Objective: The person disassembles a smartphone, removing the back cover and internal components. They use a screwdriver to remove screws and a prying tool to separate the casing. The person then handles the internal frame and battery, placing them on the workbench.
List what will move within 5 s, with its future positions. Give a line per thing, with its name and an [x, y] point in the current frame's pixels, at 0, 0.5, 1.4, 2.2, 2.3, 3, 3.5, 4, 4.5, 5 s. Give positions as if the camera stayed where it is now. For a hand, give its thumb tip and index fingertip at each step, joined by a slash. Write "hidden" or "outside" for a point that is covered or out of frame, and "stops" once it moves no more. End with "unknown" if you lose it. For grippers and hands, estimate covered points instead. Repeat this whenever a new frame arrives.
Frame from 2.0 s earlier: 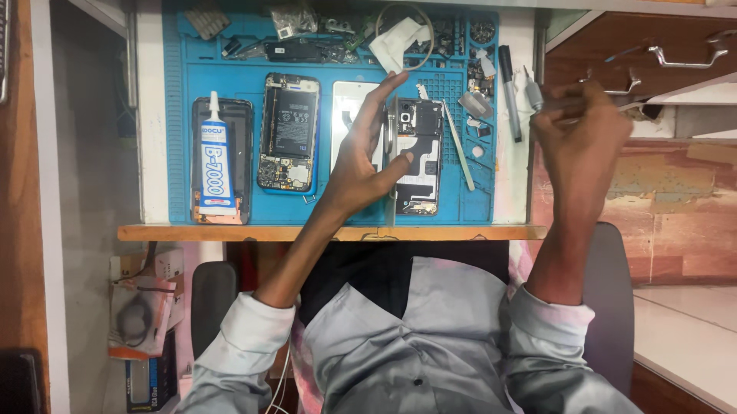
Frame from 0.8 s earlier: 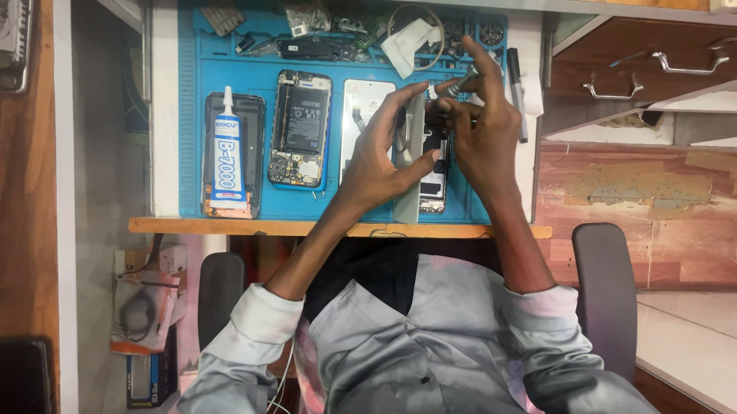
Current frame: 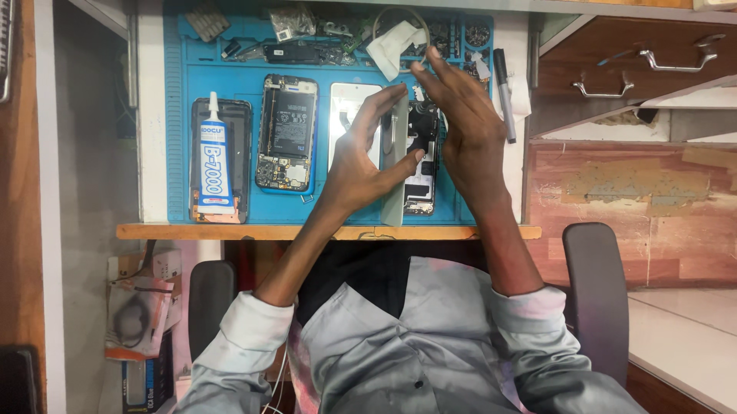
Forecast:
gray precision screwdriver: [435, 78] [435, 70] [465, 91] [495, 139] [499, 139] [466, 97] [463, 101] [463, 110] [442, 82] [470, 86]
right hand: [454, 100]/[417, 64] [467, 114]/[427, 68] [470, 86]/[459, 82] [490, 136]/[490, 132] [493, 137]/[493, 132] [450, 102]/[487, 58] [439, 109]/[466, 75] [453, 105]/[481, 79] [421, 127]/[419, 112] [438, 123]/[450, 118]

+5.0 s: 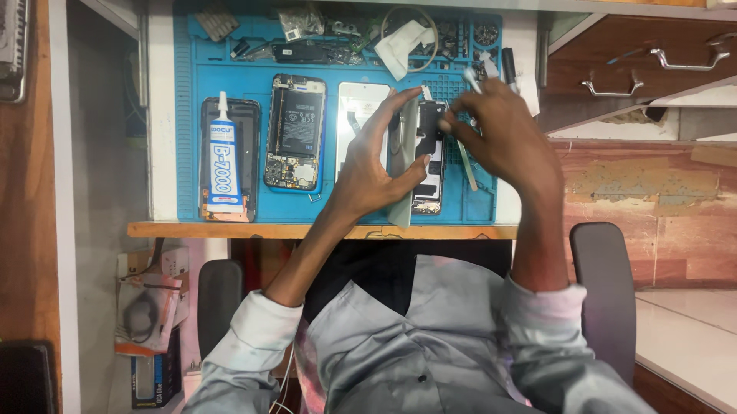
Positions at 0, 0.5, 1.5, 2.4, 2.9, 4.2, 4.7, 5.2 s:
gray precision screwdriver: [476, 86] [492, 107] hidden hidden hidden hidden [470, 160] [470, 156]
gray phone back cover: [402, 160] [401, 159] [403, 160] [407, 162] [403, 171] [385, 167] [352, 160] [367, 181]
left hand: [426, 162]/[416, 91] [425, 164]/[415, 92] [425, 164]/[415, 92] [425, 165]/[430, 133] [411, 137]/[412, 121] [395, 155]/[410, 100] [353, 157]/[342, 108] [347, 173]/[308, 105]
right hand: [443, 123]/[455, 119] [454, 136]/[463, 125] [429, 117]/[425, 120] [440, 105]/[437, 98] [454, 98]/[449, 91] [454, 127]/[458, 116] [447, 181]/[449, 165] [447, 176]/[455, 168]

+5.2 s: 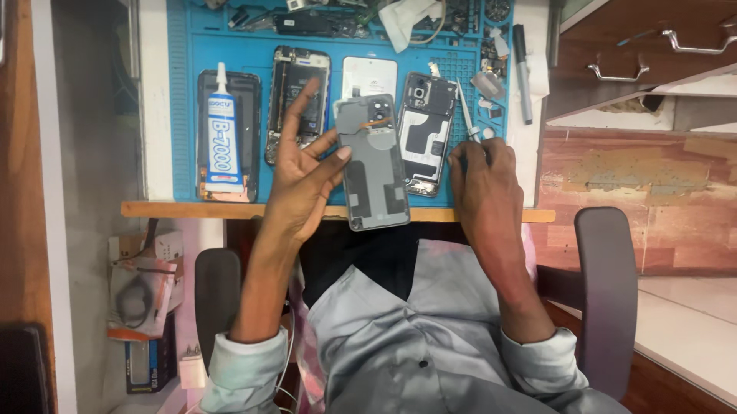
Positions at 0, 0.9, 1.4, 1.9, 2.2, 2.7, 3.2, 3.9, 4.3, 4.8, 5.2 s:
gray precision screwdriver: [476, 140] [471, 141] [443, 160] [411, 183] [431, 189] hidden hidden hidden hidden hidden hidden
gray phone back cover: [372, 162] [370, 182] [375, 189] [375, 189] [378, 190] [383, 193] [371, 188] [401, 115] [450, 121] [462, 125] [466, 126]
silver-backed phone display panel: [370, 86] [370, 86] [370, 86] [370, 86] [370, 86] [370, 86] [370, 86] [370, 86] [370, 86] [370, 86] [356, 114]
left hand: [352, 153]/[312, 82] [359, 155]/[358, 141] [361, 155]/[361, 152] [354, 154]/[355, 155] [356, 156]/[355, 152] [362, 161]/[360, 159] [347, 156]/[344, 148] [316, 137]/[311, 133] [368, 137]/[317, 118] [369, 123]/[312, 98] [333, 125]/[312, 98]
right hand: [452, 160]/[460, 153] [447, 157]/[457, 154] [449, 179]/[452, 175] [392, 203]/[383, 189] [407, 183]/[414, 162] [388, 163]/[391, 162] [388, 154]/[385, 155] [424, 83]/[422, 71] [480, 91]/[477, 82] [497, 95]/[493, 84] [499, 96]/[494, 84]

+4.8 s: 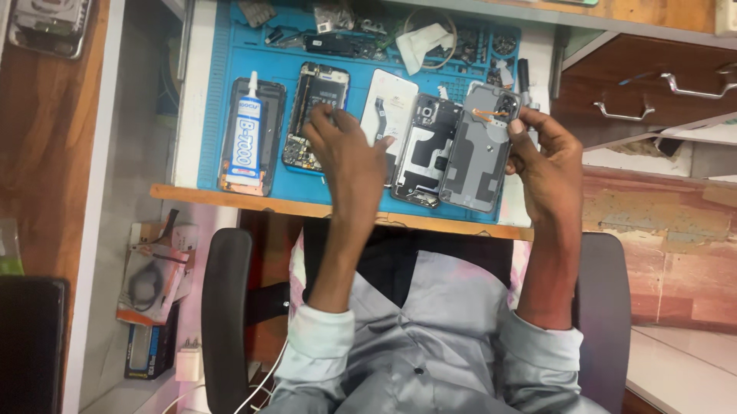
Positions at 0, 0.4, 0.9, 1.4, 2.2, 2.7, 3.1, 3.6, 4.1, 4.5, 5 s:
gray precision screwdriver: hidden hidden hidden hidden hidden [434, 116] [424, 117] [424, 114] [411, 173] [394, 179] [466, 148]
gray phone back cover: [479, 147] [479, 149] [473, 151] [474, 154] [386, 159] [380, 149] [371, 146] [382, 148] [382, 145] [376, 143] [369, 176]
silver-backed phone display panel: [388, 127] [384, 129] [386, 126] [359, 121] [463, 19] outside outside stops
left hand: [393, 139]/[344, 113] [360, 138]/[344, 112] [373, 131]/[352, 131] [324, 118]/[327, 94] unknown
right hand: [512, 122]/[510, 113] [515, 123]/[511, 113] [510, 125]/[504, 116] [514, 126]/[509, 114] [418, 121]/[415, 111] [399, 106]/[403, 95] [391, 112]/[397, 96] [394, 111]/[399, 99] [385, 172]/[390, 151] [376, 181]/[377, 161] [422, 177]/[455, 129]

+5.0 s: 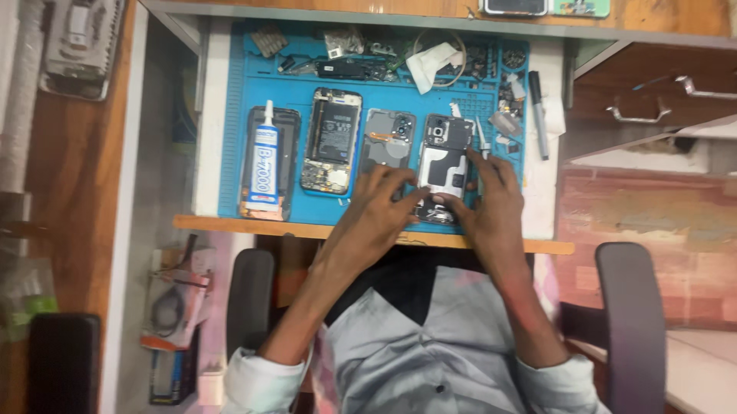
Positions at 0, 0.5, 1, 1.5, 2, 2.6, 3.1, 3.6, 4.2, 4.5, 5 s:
gray precision screwdriver: [481, 167] [483, 192] [506, 228] [514, 172] [502, 175] [489, 186] [490, 187] [490, 187] [508, 181] [512, 172] [485, 182]
black phone body with silver shielding: [443, 169] [443, 175] [445, 216] stops
white drawer with wooden front: [380, 136] [380, 135] [384, 164] [379, 158] stops
left hand: [417, 221]/[426, 186] [424, 253]/[415, 230] [428, 294]/[417, 279] [446, 258]/[454, 187] [454, 255]/[447, 166] [456, 255]/[445, 166] [454, 256]/[461, 182] [431, 188]/[431, 172] [450, 213]/[443, 194] [432, 206]/[423, 200] [395, 220]/[380, 210]
right hand: [438, 196]/[469, 147] [440, 217]/[479, 161] [482, 233]/[515, 193] [508, 176]/[537, 146] [495, 187]/[527, 142] [473, 190]/[482, 161] [499, 193]/[500, 166] [510, 194]/[506, 164] [496, 186]/[542, 146] [498, 177]/[545, 136] [481, 189]/[499, 150]

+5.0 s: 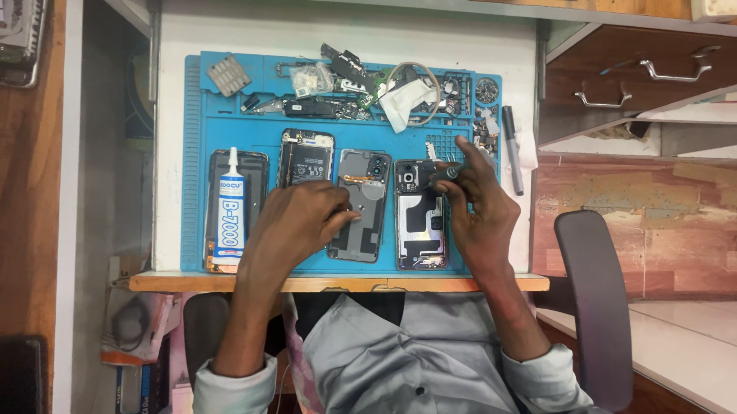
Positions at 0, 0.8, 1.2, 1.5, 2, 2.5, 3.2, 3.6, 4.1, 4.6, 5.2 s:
gray precision screwdriver: [449, 171] [443, 167] [440, 165] [431, 175] [415, 180] [389, 184] [387, 184] [385, 183] [474, 141] [446, 159] [433, 174]
left hand: [357, 217]/[341, 208] [403, 214]/[390, 212] [397, 207]/[399, 198] [397, 201]/[396, 180] [354, 224]/[337, 210] [368, 212]/[348, 209] [371, 202]/[357, 185] [373, 201]/[361, 178] [344, 209]/[330, 206] [330, 220]/[302, 225] [368, 221]/[357, 212]
right hand: [446, 179]/[462, 136] [461, 183]/[442, 148] [442, 169]/[448, 124] [429, 169]/[462, 110] [412, 178]/[434, 120] [410, 192]/[391, 166] [398, 191]/[375, 155] [380, 186]/[387, 131] [465, 149]/[510, 97] [441, 160]/[473, 110] [458, 175]/[445, 123]

